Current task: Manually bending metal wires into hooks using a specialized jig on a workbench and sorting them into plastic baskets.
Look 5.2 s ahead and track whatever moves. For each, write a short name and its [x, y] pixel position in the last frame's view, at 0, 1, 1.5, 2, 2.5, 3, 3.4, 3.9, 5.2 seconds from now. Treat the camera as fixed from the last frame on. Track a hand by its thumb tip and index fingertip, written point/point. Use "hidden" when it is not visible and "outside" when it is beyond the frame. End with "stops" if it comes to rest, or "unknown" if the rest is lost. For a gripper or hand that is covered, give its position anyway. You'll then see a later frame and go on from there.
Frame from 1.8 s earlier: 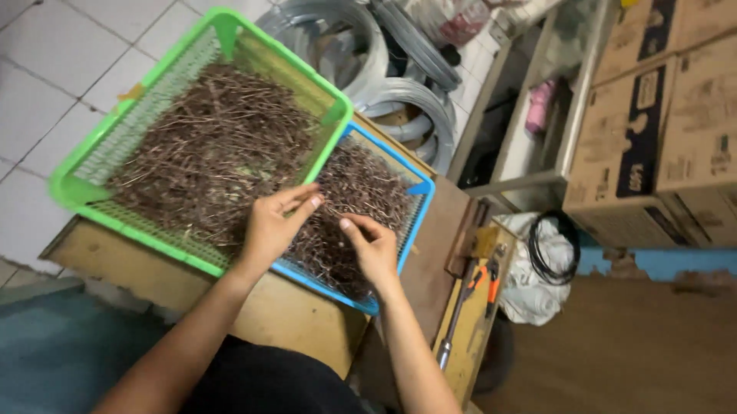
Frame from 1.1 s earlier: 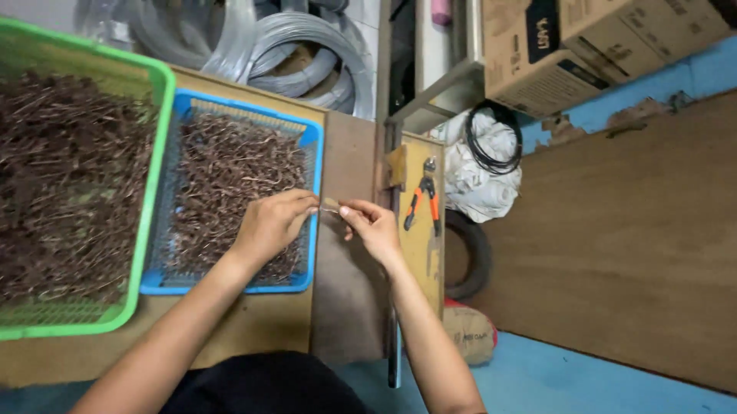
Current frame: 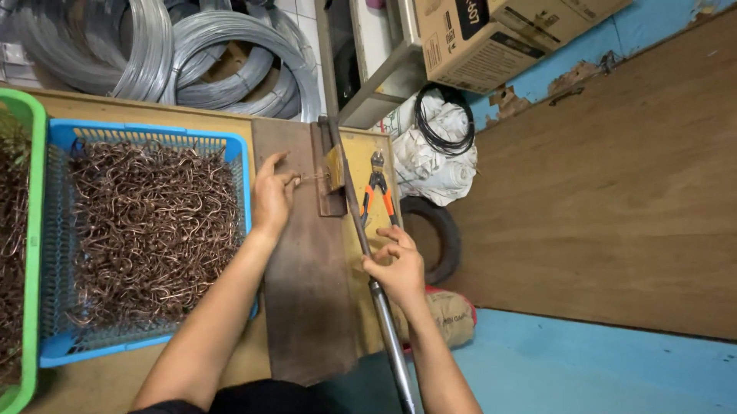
long metal bending lever: [371, 274] [371, 270] [366, 275] [355, 277] [359, 272] [362, 272] [361, 269] [354, 267] [355, 271]
short copper-colored wire piece: [311, 176] [322, 181] [326, 182] [329, 181] [326, 180] [326, 183] [325, 182] [326, 175] [326, 184]
left hand: [300, 182]/[302, 178] [313, 185]/[313, 184] [318, 187]/[319, 186] [322, 182]/[324, 181] [322, 186]/[322, 183] [321, 184]/[322, 183] [321, 181]/[323, 180] [320, 179]/[323, 178] [317, 186]/[323, 182]
right hand: [363, 263]/[374, 262] [364, 261]/[374, 262] [359, 266]/[368, 266] [345, 271]/[359, 274] [353, 267]/[365, 268] [355, 268]/[367, 268] [352, 264]/[363, 266] [347, 261]/[347, 272] [358, 261]/[339, 285]

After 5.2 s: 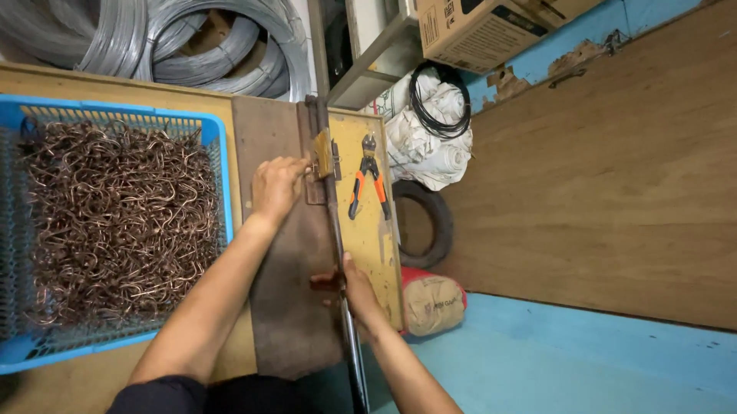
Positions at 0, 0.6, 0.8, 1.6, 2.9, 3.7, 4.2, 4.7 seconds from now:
long metal bending lever: [341, 265] [339, 248] [340, 248] [338, 244] [338, 250] [367, 249] [359, 252] [337, 251]
short copper-colored wire piece: [312, 169] [314, 169] [316, 169] hidden [315, 160] [312, 169] [312, 193] [274, 209]
left hand: [302, 171]/[309, 166] [303, 175]/[307, 168] [310, 176]/[314, 170] [316, 169]/[315, 164] [313, 168]/[314, 164] [309, 172]/[309, 169] [299, 197]/[297, 193] [258, 212]/[260, 207]
right hand: [345, 251]/[325, 277] [345, 236]/[332, 283] [342, 237]/[323, 270] [340, 241]/[321, 276] [330, 249]/[343, 252] [354, 234]/[363, 236] [350, 242]/[358, 243] [329, 247]/[341, 250]

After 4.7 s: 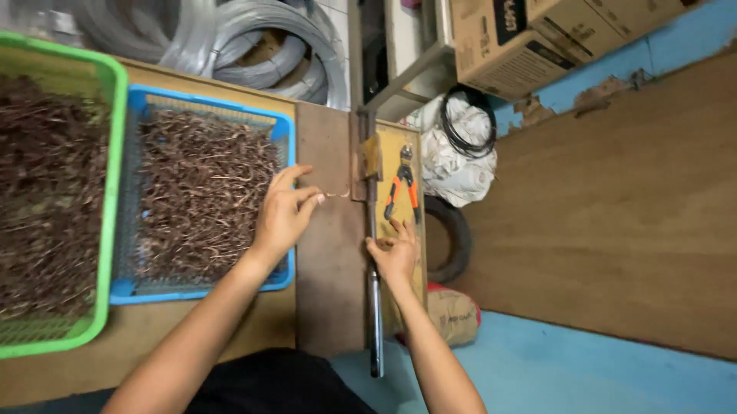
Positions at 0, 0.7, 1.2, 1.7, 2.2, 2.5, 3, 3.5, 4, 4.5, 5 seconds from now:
long metal bending lever: [373, 245] [371, 233] [371, 233] [371, 233] [371, 233] [371, 233] [371, 233] [371, 233] [371, 233] [375, 243] [414, 244]
short copper-colored wire piece: [334, 195] [232, 192] hidden hidden hidden hidden hidden hidden hidden hidden hidden
short copper-colored wire piece: hidden hidden hidden hidden hidden hidden [69, 229] [205, 207] [335, 171] [338, 165] [343, 166]
left hand: [321, 197]/[322, 193] [221, 200]/[225, 197] [223, 133]/[222, 129] [104, 233]/[107, 223] [24, 271]/outside outside [68, 254]/[50, 232] [179, 220]/[184, 212] [314, 174]/[317, 171] [335, 166]/[337, 166] [340, 170]/[337, 156]
right hand: [367, 240]/[377, 244] [245, 198]/[239, 186] [249, 139]/[233, 123] [89, 163]/[78, 153] [42, 206]/[43, 194] [3, 204]/[13, 198] [87, 202]/[96, 205] [225, 199]/[226, 204] [378, 212]/[390, 204] [368, 253]/[382, 257] [404, 238]/[420, 244]

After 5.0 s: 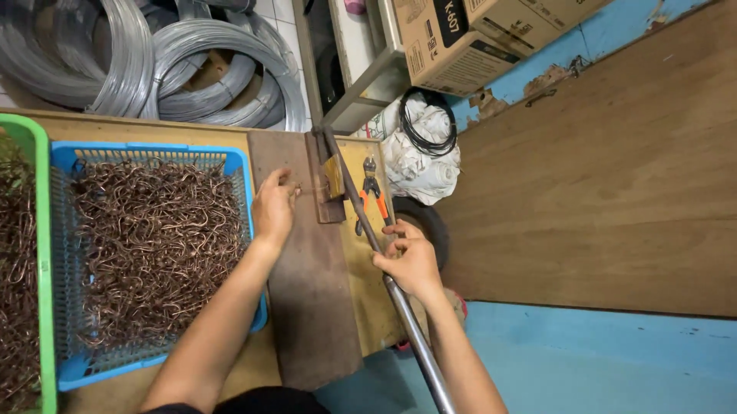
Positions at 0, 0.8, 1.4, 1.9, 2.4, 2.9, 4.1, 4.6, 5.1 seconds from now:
long metal bending lever: [382, 265] [365, 270] [379, 266] [373, 267] [367, 270] [364, 273] [354, 274] [354, 265] [352, 261]
short copper-colored wire piece: [302, 191] [319, 190] [317, 190] [318, 189] [320, 191] [321, 188] [325, 187] stops
left hand: [299, 195]/[294, 182] [307, 191]/[306, 188] [306, 191]/[307, 188] [309, 190]/[311, 190] [309, 196]/[310, 192] [310, 188]/[312, 184] [320, 187]/[321, 183] [324, 187]/[325, 180] [322, 184]/[329, 159]
right hand: [373, 259]/[389, 262] [355, 271]/[371, 273] [365, 263]/[383, 267] [361, 263]/[379, 265] [355, 267]/[370, 269] [349, 268]/[368, 272] [344, 274]/[359, 280] [361, 243]/[331, 280] [356, 243]/[349, 280]

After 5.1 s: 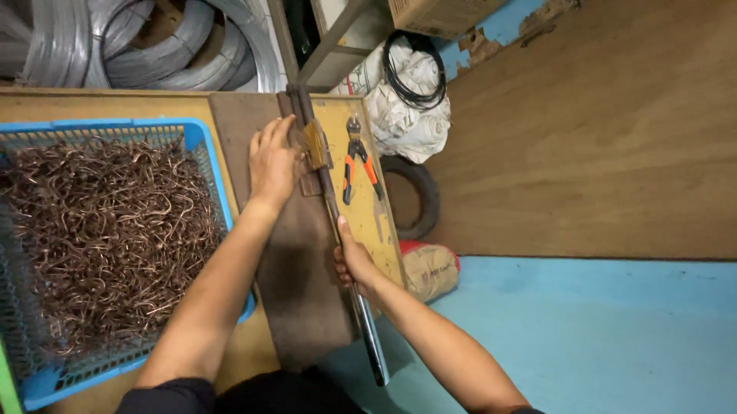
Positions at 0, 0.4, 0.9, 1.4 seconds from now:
left hand: [299, 154]/[304, 124] [301, 156]/[301, 158] [307, 158]/[304, 153] [299, 151]/[301, 142]

